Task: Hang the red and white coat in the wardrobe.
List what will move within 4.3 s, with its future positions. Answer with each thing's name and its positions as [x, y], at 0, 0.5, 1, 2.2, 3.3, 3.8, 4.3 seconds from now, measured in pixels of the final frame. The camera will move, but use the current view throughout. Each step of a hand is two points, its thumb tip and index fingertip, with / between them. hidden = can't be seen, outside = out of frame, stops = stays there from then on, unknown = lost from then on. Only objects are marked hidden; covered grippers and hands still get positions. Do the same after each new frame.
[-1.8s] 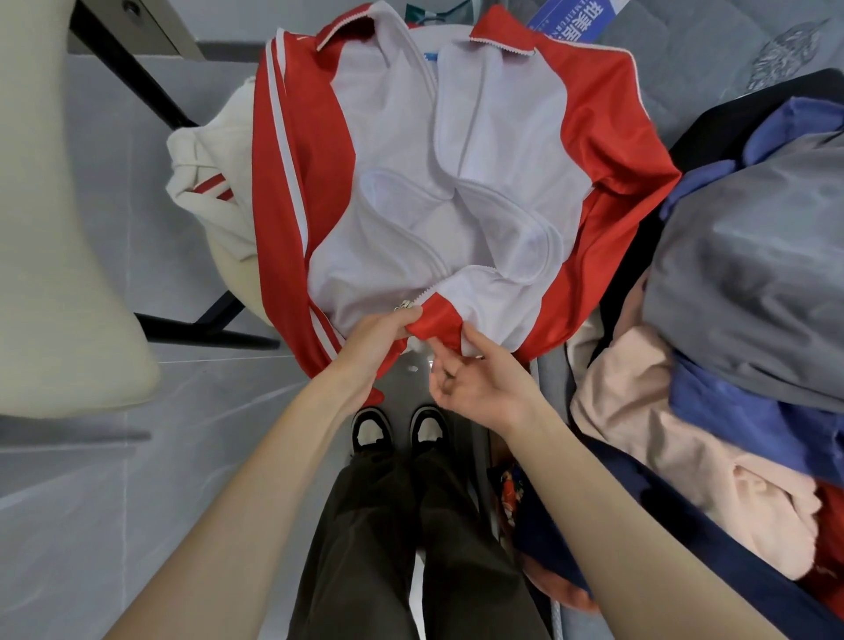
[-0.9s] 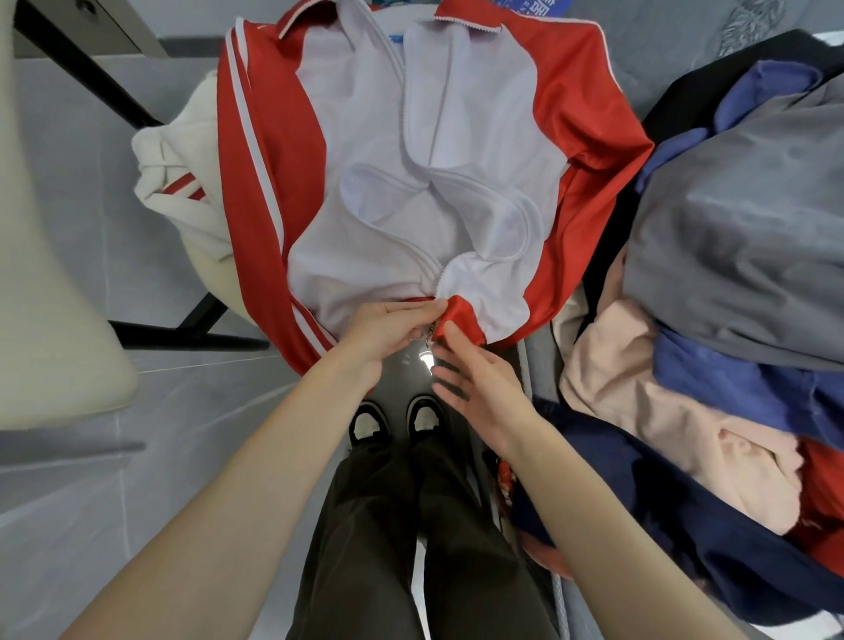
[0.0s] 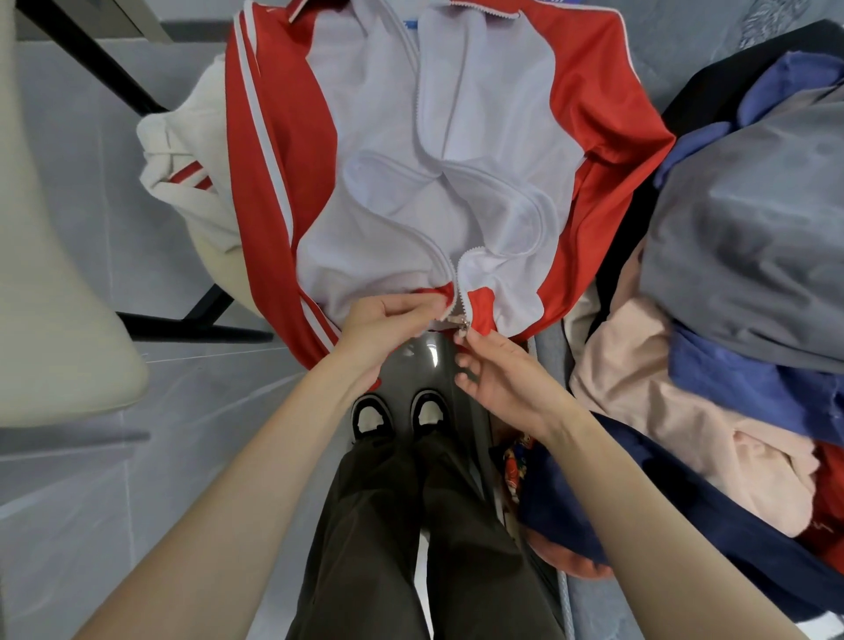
left hand: [445, 303]/[445, 297] [454, 325]/[447, 307] [470, 332]/[452, 296] [443, 308]/[431, 290] [436, 310]/[413, 316] [441, 316]/[417, 330] [434, 341]/[398, 360]
right hand: [464, 330]/[455, 332] [459, 319]/[456, 326] [472, 317]/[465, 321] [469, 316]/[475, 326] [449, 328]/[447, 333] [448, 326]/[451, 331] [446, 344]/[451, 348]

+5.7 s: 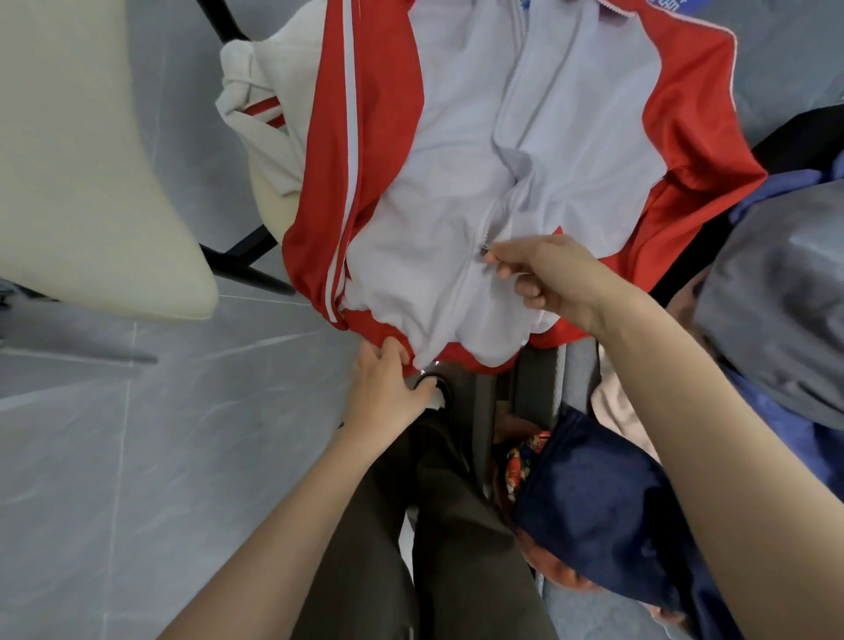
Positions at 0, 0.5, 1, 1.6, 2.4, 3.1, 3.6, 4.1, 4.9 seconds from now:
red and white zip jacket: [501, 178] [501, 168] [495, 172] [494, 194] [496, 211] [504, 159] [471, 147] [511, 447] hidden
blue hanger: [525, 4] [525, 4] [525, 4] [525, 4] outside outside hidden hidden hidden
left hand: [430, 376]/[404, 364] [459, 293]/[451, 304] [480, 180]/[439, 176] [477, 146]/[459, 153] [499, 61]/[476, 73] outside unknown
right hand: [490, 253]/[483, 263] [503, 205]/[498, 212] [494, 72]/[486, 86] outside outside outside unknown

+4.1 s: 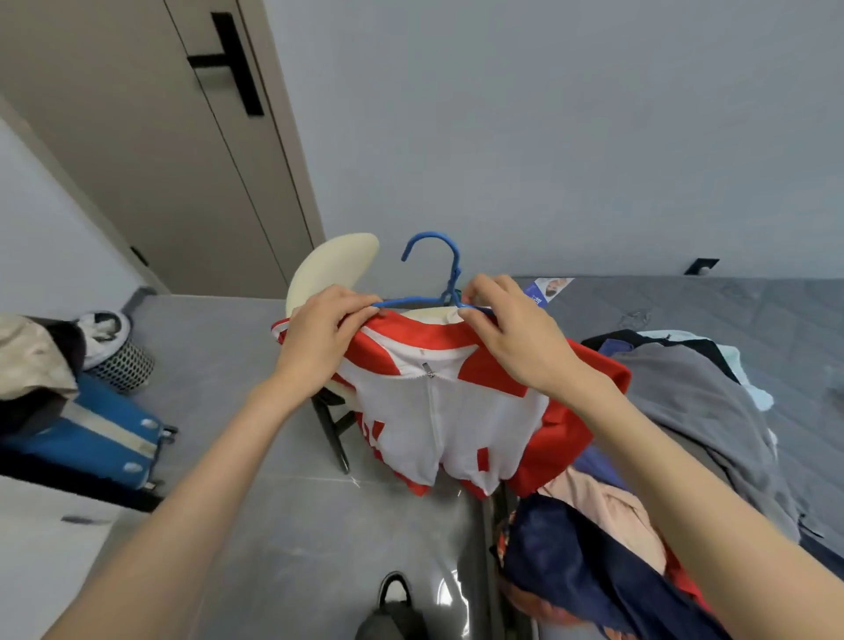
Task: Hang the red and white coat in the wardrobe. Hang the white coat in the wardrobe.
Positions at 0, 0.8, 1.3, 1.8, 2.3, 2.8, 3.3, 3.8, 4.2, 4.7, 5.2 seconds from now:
red and white zip jacket: [446, 396] [242, 581] outside outside outside outside outside stops
blue hanger: [448, 297] [26, 566] hidden outside outside outside outside outside outside outside hidden
left hand: [369, 304]/[384, 301] outside unknown
right hand: [460, 303]/[462, 304] outside unknown

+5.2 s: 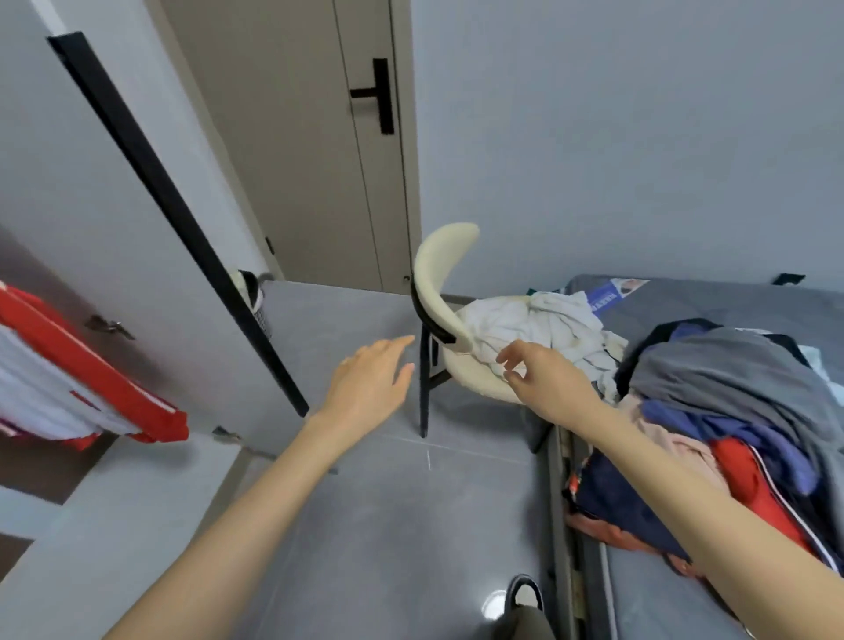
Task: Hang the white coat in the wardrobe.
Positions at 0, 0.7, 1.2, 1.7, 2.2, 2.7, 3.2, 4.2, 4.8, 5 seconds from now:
white coat with red sleeve stripes: [541, 333] [541, 333] [541, 333] [526, 336] [532, 331] [535, 338] [530, 344] [536, 294] [552, 289] [544, 314]
left hand: [411, 356]/[413, 326] [525, 319]/[522, 307] [502, 292]/[499, 287] [483, 321]/[489, 300] [507, 345]/[506, 348] [504, 331]/[499, 314] [519, 338]/[493, 344] [516, 271]/[509, 262] [519, 221]/[524, 215] [513, 234]/[520, 226]
right hand: [507, 369]/[500, 358] [594, 332]/[588, 323] [552, 300]/[549, 296] [529, 331]/[528, 307] [531, 318]/[532, 328] [525, 337]/[521, 339] [525, 319]/[507, 316] [543, 237]/[545, 237] [584, 268]/[588, 262] [589, 295]/[595, 295]

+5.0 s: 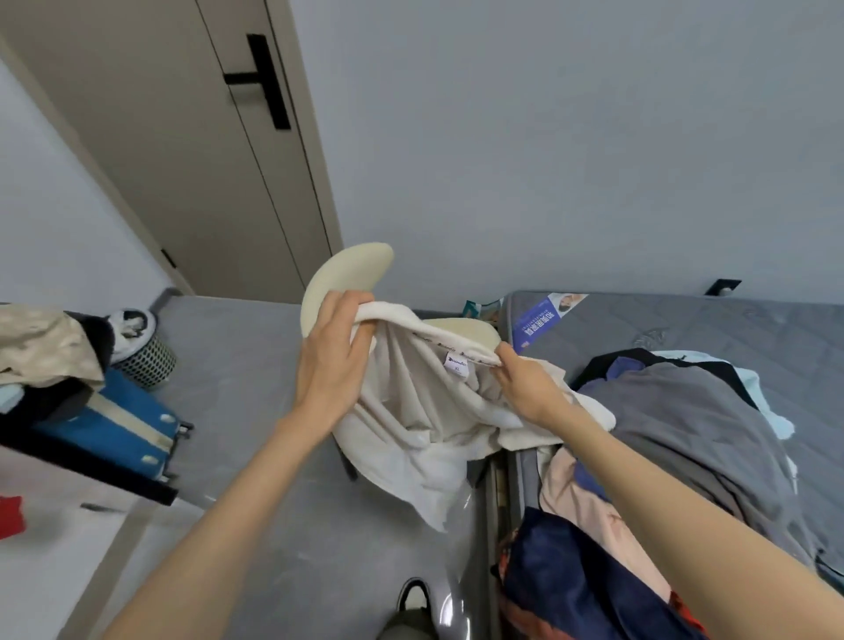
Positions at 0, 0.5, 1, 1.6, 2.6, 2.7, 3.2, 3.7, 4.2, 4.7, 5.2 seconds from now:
white coat with red sleeve stripes: [429, 409] outside outside outside outside outside outside outside outside outside outside
left hand: [364, 316]/[375, 303] outside outside unknown
right hand: [494, 367]/[501, 368] [265, 443]/[292, 442] outside outside outside outside outside outside outside outside outside

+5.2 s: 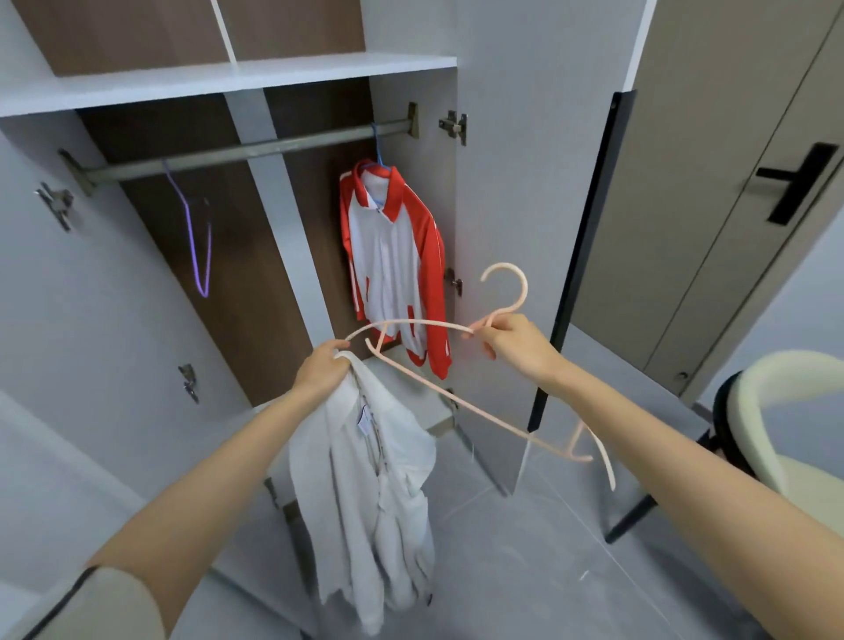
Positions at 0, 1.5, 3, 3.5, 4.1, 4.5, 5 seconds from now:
white coat with red sleeve stripes: [367, 488] [460, 418] [442, 448] [456, 461] [597, 490] outside outside
pale pink hanger: [477, 359] [502, 317] [415, 351] [472, 364] [624, 394] outside outside
left hand: [342, 362]/[350, 346] [464, 283]/[463, 277] [376, 349]/[378, 338] [435, 362]/[438, 353] [591, 378]/[585, 374] outside outside
right hand: [482, 326]/[473, 352] [533, 291]/[550, 299] [487, 312]/[484, 305] [521, 324]/[519, 336] [683, 398]/[712, 420] outside outside

